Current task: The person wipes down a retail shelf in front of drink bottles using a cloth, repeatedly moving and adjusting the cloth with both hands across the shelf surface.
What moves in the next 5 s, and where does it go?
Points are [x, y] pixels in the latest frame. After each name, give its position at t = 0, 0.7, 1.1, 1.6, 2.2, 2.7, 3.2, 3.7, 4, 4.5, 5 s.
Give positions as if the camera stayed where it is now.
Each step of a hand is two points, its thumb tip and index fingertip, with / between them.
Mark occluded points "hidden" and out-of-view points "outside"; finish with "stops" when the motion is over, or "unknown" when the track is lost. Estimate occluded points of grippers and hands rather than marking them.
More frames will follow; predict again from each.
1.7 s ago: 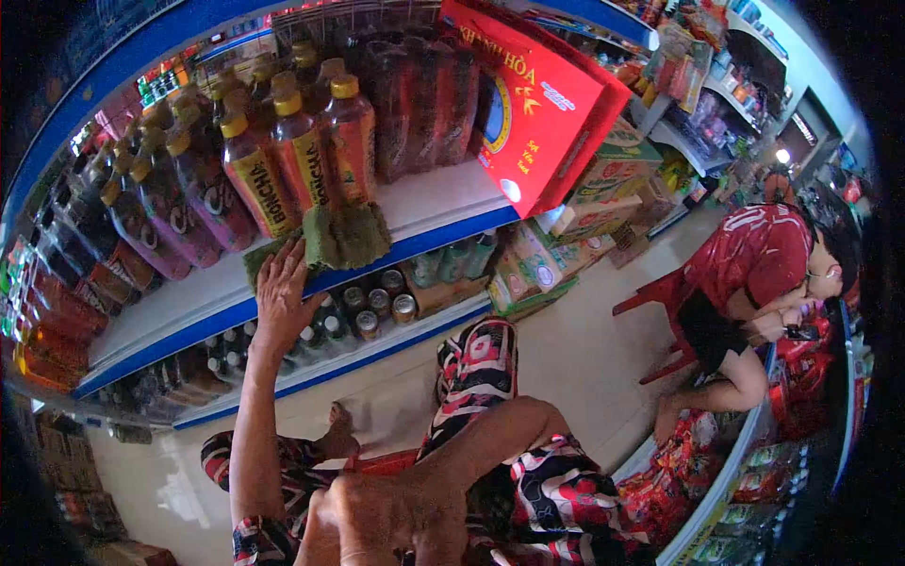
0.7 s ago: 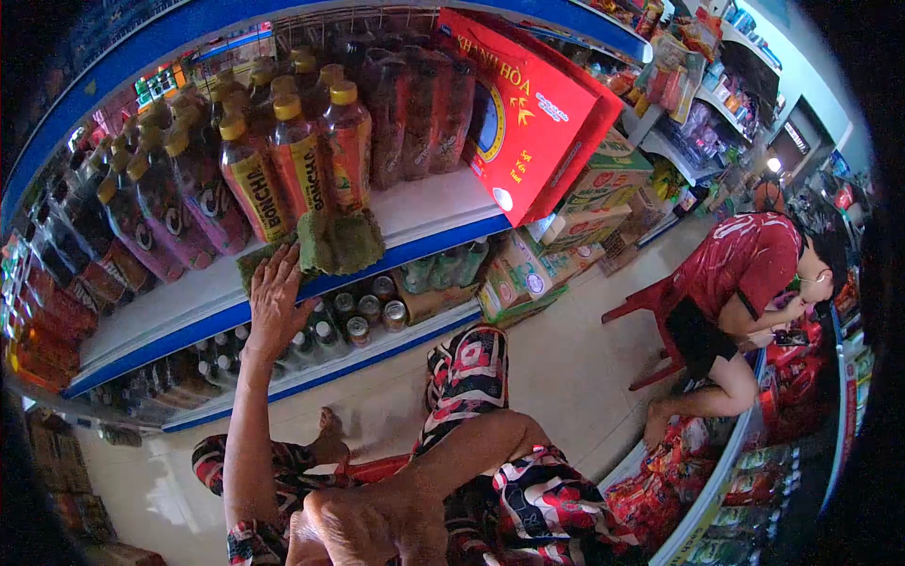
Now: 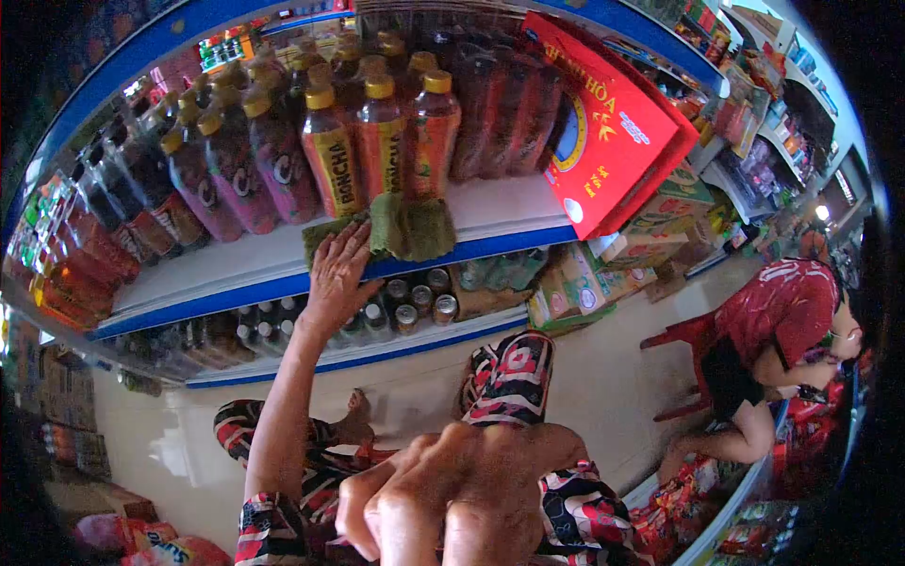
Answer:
olive green cloth: [385, 232] [383, 232] [383, 231] [385, 233] [383, 233] [383, 233] [372, 232] [342, 242] [330, 241] [295, 254] [291, 254]
left hand: [374, 281]/[370, 233] [376, 283]/[369, 236] [376, 281]/[369, 234] [377, 283]/[371, 230] [375, 281]/[373, 233] [375, 281]/[373, 231] [367, 283]/[368, 241] [323, 283]/[320, 243] [326, 282]/[318, 242] [252, 275]/[258, 258] [252, 272]/[255, 258]
right hand: outside outside outside outside outside outside [360, 277]/[350, 243] [405, 263]/[397, 226] [349, 287]/[353, 246] [350, 291]/[338, 247] [350, 290]/[337, 246]

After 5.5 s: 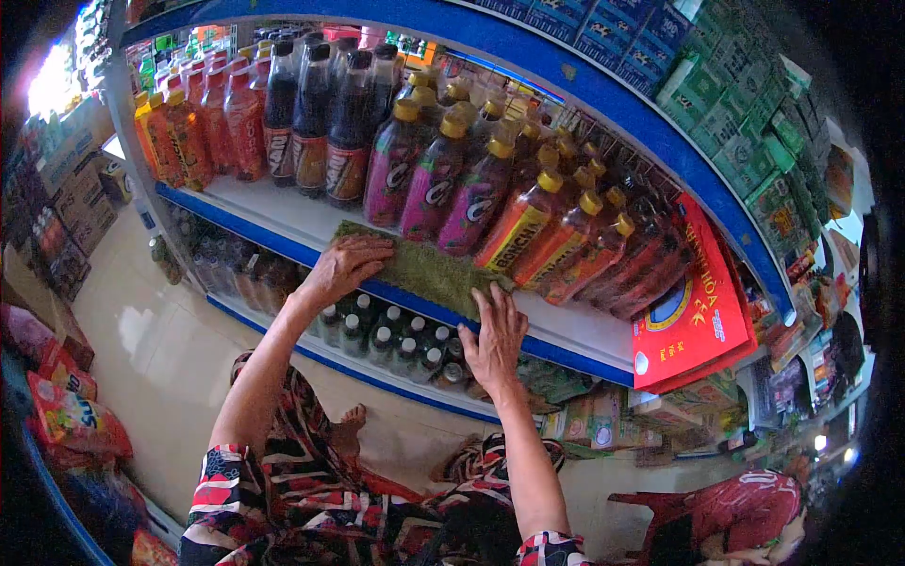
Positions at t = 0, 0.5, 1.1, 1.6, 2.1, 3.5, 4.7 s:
olive green cloth: [423, 270] [403, 266] [402, 264] [382, 253] [385, 252] [380, 257] [437, 198]
left hand: [380, 266]/[388, 253] [353, 261]/[362, 246] [348, 258]/[355, 245] [370, 271]/[369, 243] unknown
right hand: [466, 328]/[480, 291] [462, 325]/[473, 292] [456, 329]/[468, 292] [393, 303]/[405, 265] [398, 312]/[407, 273] [413, 324]/[418, 286] [513, 244]/[517, 227]

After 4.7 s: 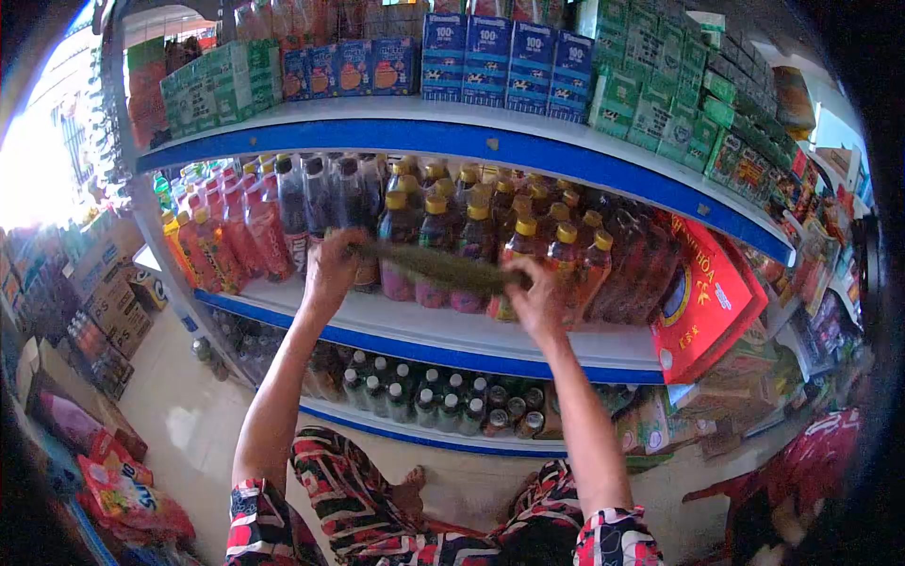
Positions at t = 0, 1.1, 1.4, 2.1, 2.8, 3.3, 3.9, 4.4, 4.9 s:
olive green cloth: [436, 266] [458, 288] [457, 323] [455, 324] [462, 325] [459, 327] [577, 225] [565, 254] [549, 292]
left hand: [356, 260]/[361, 242] [386, 306]/[402, 290] [386, 334]/[402, 319] [433, 343]/[434, 317] [452, 366]/[453, 331] [406, 326]/[412, 318] [513, 220]/[524, 210] [508, 268]/[517, 259] [495, 300]/[505, 294]
right hand: [507, 287]/[506, 272] [534, 317]/[526, 313] [526, 351]/[520, 343] [481, 359]/[482, 334] [473, 364]/[478, 336] [515, 346]/[503, 332] [642, 247]/[630, 229] [623, 283]/[612, 269] [602, 317]/[591, 308]

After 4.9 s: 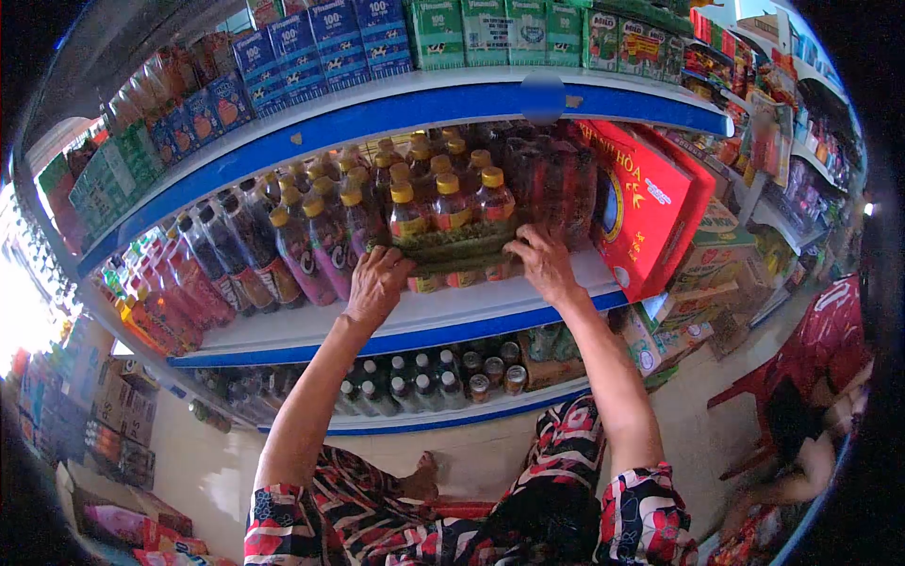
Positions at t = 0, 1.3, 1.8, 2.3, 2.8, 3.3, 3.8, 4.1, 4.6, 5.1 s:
olive green cloth: [455, 249] [486, 235] [473, 171] [473, 172] [471, 177] [487, 207] [512, 246] [518, 277] [519, 299] [513, 304]
left hand: [401, 275]/[410, 267] [387, 218]/[386, 201] [430, 174]/[417, 142] [446, 201]/[442, 158] [416, 200]/[438, 165] [454, 238]/[472, 212] [476, 272]/[496, 257] [480, 298]/[495, 288] [473, 323]/[495, 308] [459, 291]/[469, 269]
right hand: [525, 255]/[510, 250] [576, 210]/[565, 193] [532, 178]/[525, 143] [527, 181]/[513, 154] [533, 191]/[521, 168] [555, 226]/[541, 206] [573, 253]/[559, 235] [572, 283]/[555, 266] [579, 299]/[562, 286] [579, 280]/[580, 272]

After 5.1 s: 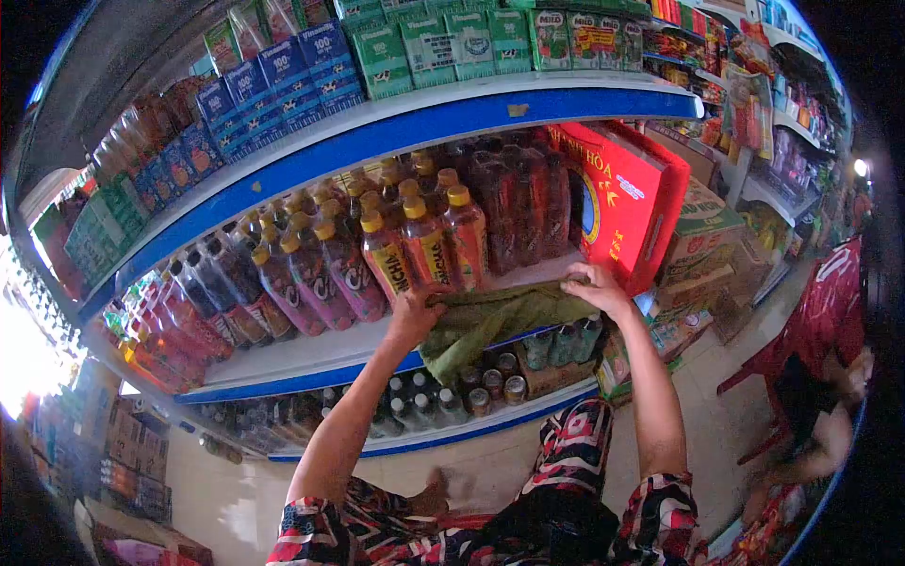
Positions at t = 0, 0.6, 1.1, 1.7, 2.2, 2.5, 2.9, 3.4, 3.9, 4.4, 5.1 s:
olive green cloth: [495, 318] [485, 314] [484, 315] [491, 310] [487, 304] [493, 305] [500, 305] [532, 282] [524, 287] [497, 301] [468, 311]
left hand: [439, 310]/[447, 288] [439, 329]/[433, 316] [434, 329]/[429, 320] [429, 333]/[434, 323] [419, 306]/[419, 293] [438, 311]/[436, 297] [486, 359]/[490, 322] [530, 327]/[531, 291] [523, 323]/[512, 292] [488, 335]/[483, 309] [458, 342]/[454, 319]
right hand: [561, 287]/[562, 278] [547, 308]/[544, 293] [542, 302]/[540, 280] [559, 292]/[545, 278] [554, 275]/[552, 263] [549, 286]/[549, 263] [528, 327]/[522, 301] [556, 288]/[555, 269] [544, 300]/[544, 275] [520, 319]/[521, 292] [497, 334]/[495, 305]

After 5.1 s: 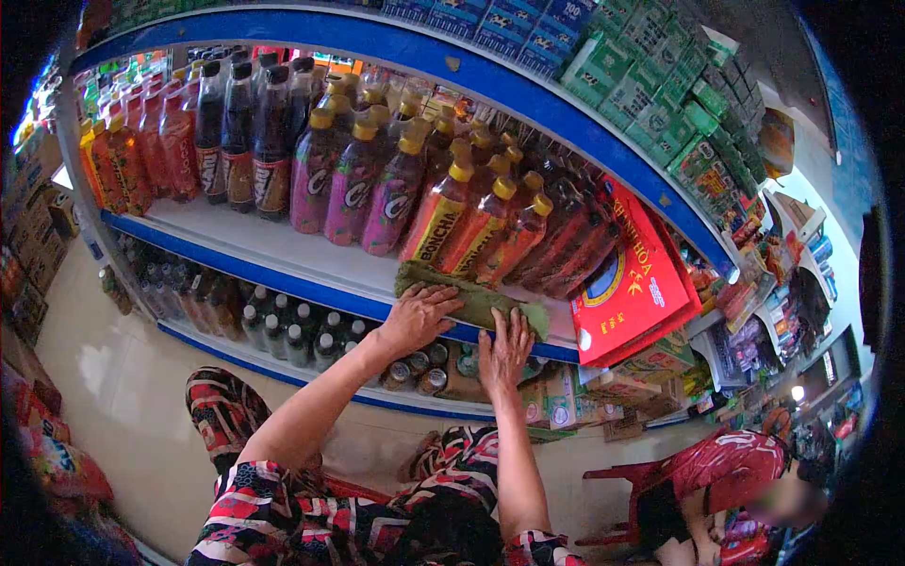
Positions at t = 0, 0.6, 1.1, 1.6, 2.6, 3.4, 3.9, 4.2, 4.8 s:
olive green cloth: [474, 301] [434, 293] [398, 279] [370, 275] [365, 275] [302, 255] [236, 238] [214, 231] [213, 225]
left hand: [451, 324]/[458, 301] [404, 302]/[398, 273] [380, 306]/[380, 270] [304, 274]/[324, 255] [336, 279]/[334, 258] [278, 260]/[280, 237] [218, 242]/[221, 219] [198, 236]/[200, 214] [192, 230]/[192, 211]
right hand: [483, 335]/[498, 310] [460, 332]/[468, 307] [397, 315]/[415, 289] [411, 323]/[422, 291] [398, 320]/[410, 291] [329, 318]/[341, 277] [266, 296]/[273, 254] [241, 289]/[245, 245] [246, 269]/[242, 237]

